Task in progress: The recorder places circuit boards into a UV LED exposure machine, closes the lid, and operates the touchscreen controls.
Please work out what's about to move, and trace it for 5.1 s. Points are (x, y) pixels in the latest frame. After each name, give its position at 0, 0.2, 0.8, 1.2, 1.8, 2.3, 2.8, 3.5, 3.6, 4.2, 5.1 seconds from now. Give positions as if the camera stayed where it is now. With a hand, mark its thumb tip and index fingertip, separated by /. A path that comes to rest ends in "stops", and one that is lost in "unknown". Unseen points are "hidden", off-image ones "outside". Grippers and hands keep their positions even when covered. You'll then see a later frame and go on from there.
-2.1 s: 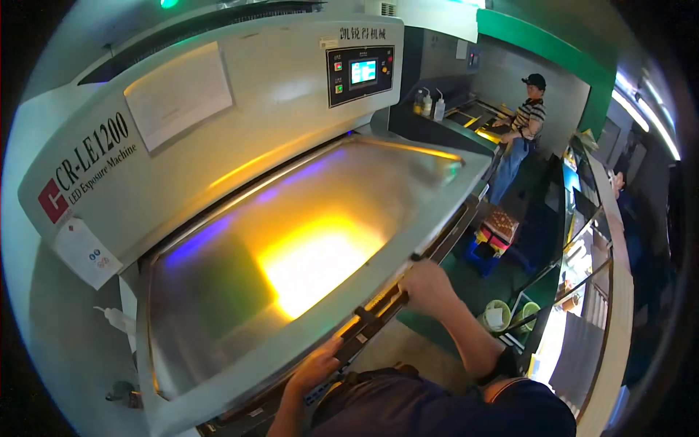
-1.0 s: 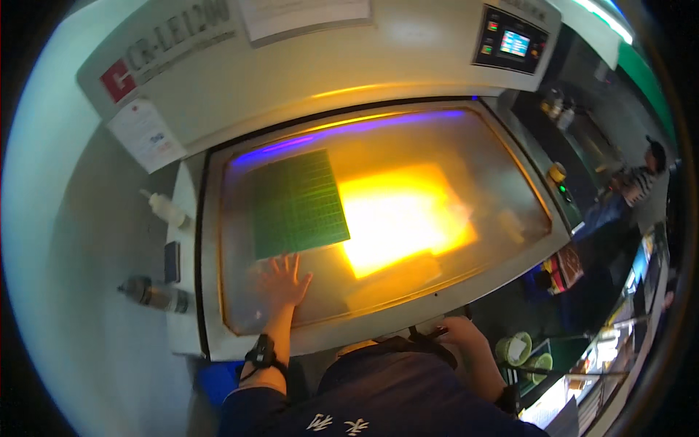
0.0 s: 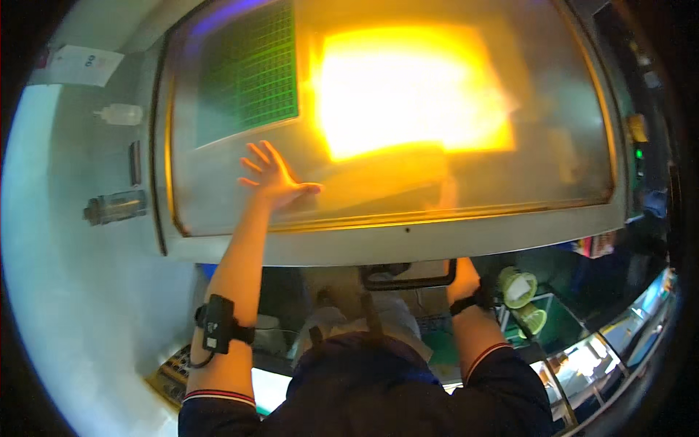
yellow taped squeegee: (388, 178) (388, 178) (450, 271) (526, 391) (330, 240) (225, 126) (254, 16) (218, 175) (229, 174) (268, 28) (292, 189)
left hand: (320, 189)/(260, 142) (322, 191)/(262, 143) (305, 168)/(255, 128) (308, 155)/(262, 121) (276, 245)/(275, 201) (207, 161)/(217, 132) (208, 38)/(215, 24) (219, 209)/(228, 172) (224, 209)/(232, 171) (223, 57)/(243, 38) (254, 214)/(251, 182)
right hand: (443, 268)/(452, 261) (430, 249)/(437, 241) (440, 273)/(445, 261) (476, 376)/(484, 368) (412, 234)/(397, 217) (312, 131)/(282, 105) outside (321, 191)/(298, 160) (329, 189)/(306, 159) (345, 20)/(318, 13) (358, 208)/(334, 182)

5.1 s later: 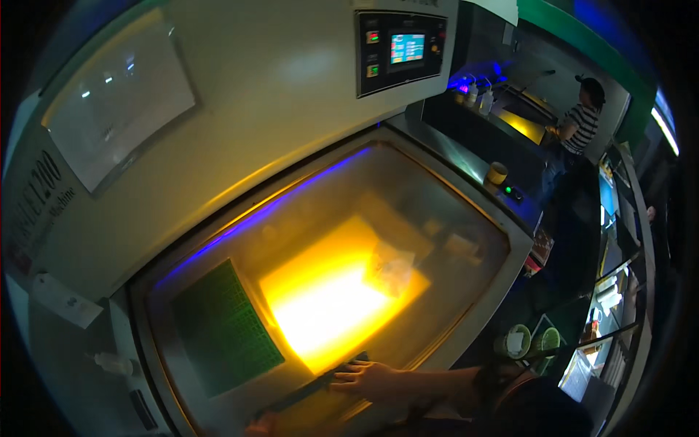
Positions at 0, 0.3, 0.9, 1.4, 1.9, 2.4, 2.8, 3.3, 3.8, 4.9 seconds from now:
yellow taped squeegee: (315, 402) (363, 386) (387, 362) (401, 364) (408, 360) (381, 384) (227, 306) (321, 335) (345, 379) (387, 341)
left hand: (285, 430)/(269, 410) (334, 427)/(328, 407) (357, 416)/(350, 391) (365, 417)/(359, 388) (375, 416)/(366, 386) (339, 421)/(334, 396) (205, 353)/(202, 334) (273, 380)/(279, 360) (315, 418)/(308, 393) outside
right hand: (356, 393)/(330, 386) (415, 367)/(393, 364) (499, 227)/(500, 210) (508, 211)/(513, 197) unknown

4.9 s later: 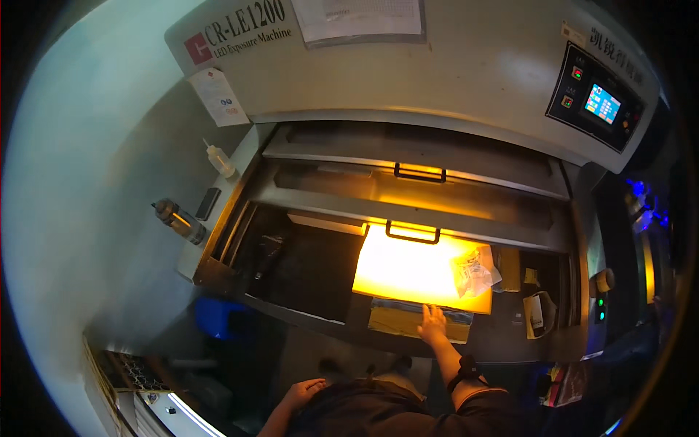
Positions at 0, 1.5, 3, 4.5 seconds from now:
lower exposure frame lid with black handle: (410, 202) (384, 210) (395, 201) (395, 201)
white circuit board: hidden (283, 252) (349, 282) outside
yellow taped squeegee: (418, 321) (387, 318) stops
left hand: (320, 385)/(323, 382) (166, 235)/(212, 190) (306, 281)/(312, 269) outside
right hand: (420, 327)/(426, 305) (397, 304)/(418, 287) (423, 332)/(418, 335) outside

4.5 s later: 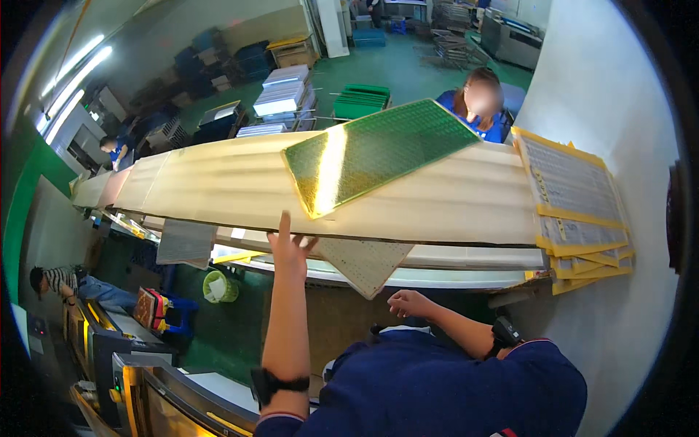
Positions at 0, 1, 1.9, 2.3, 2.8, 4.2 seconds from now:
lower exposure frame lid with black handle: (93, 410) (93, 410) hidden outside outside outside
narrow green circuit board: (377, 153) (212, 396) outside stops
left hand: (285, 220)/(276, 225) outside outside outside outside (233, 435)/outside
right hand: (389, 300)/(389, 303) (332, 350)/(332, 346) unknown

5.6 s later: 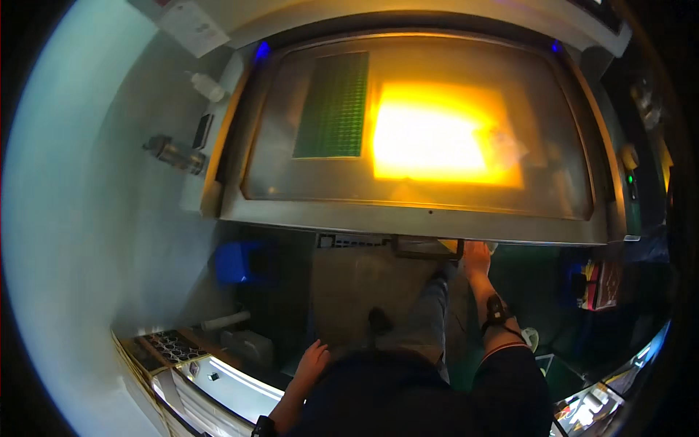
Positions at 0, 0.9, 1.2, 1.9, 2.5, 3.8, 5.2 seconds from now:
yellow taped squeegee: (453, 245) (354, 206) (338, 159) (338, 68) (339, 204) (353, 85) (462, 205)
left hand: (330, 353)/(328, 343) (303, 232)/(310, 205) (294, 176)/(308, 156) (301, 85)/(311, 75) (288, 226)/(302, 202) (308, 109)/(316, 97) (408, 229)/(416, 204)
right hand: (469, 252)/(470, 239) (401, 220)/(388, 203) (392, 172)/(379, 153) (381, 76)/(365, 68) (379, 223)/(371, 198) (394, 101)/(378, 88) (617, 179)/(633, 173)

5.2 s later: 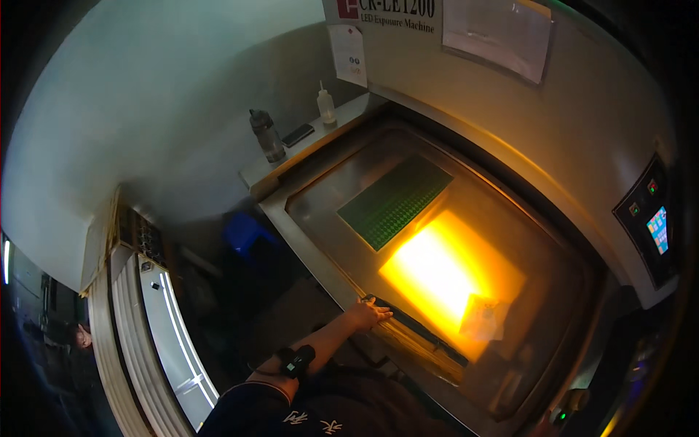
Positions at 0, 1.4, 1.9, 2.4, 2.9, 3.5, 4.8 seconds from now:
upper exposure frame lid with black handle: hidden hidden (490, 162) (490, 162) (452, 205) (404, 224) (524, 200)
wide green circuit board: hidden hidden hidden hidden (424, 144) (424, 144) (398, 195)
yellow taped squeegee: (415, 339) (384, 294) (385, 333) (422, 337) (413, 333) hidden hidden
left hand: (370, 322)/(390, 312) (347, 270)/(367, 271) (341, 344)/(357, 327) (307, 365)/(311, 365) (275, 303)/(277, 296) (259, 272)/(262, 272) (352, 196)/(351, 196)
right hand: (556, 408)/(574, 412) (397, 327)/(418, 308) (408, 358)/(410, 338) (440, 362)/(445, 346) (433, 281)/(446, 268) (365, 352)/(386, 362) (476, 158)/(507, 154)

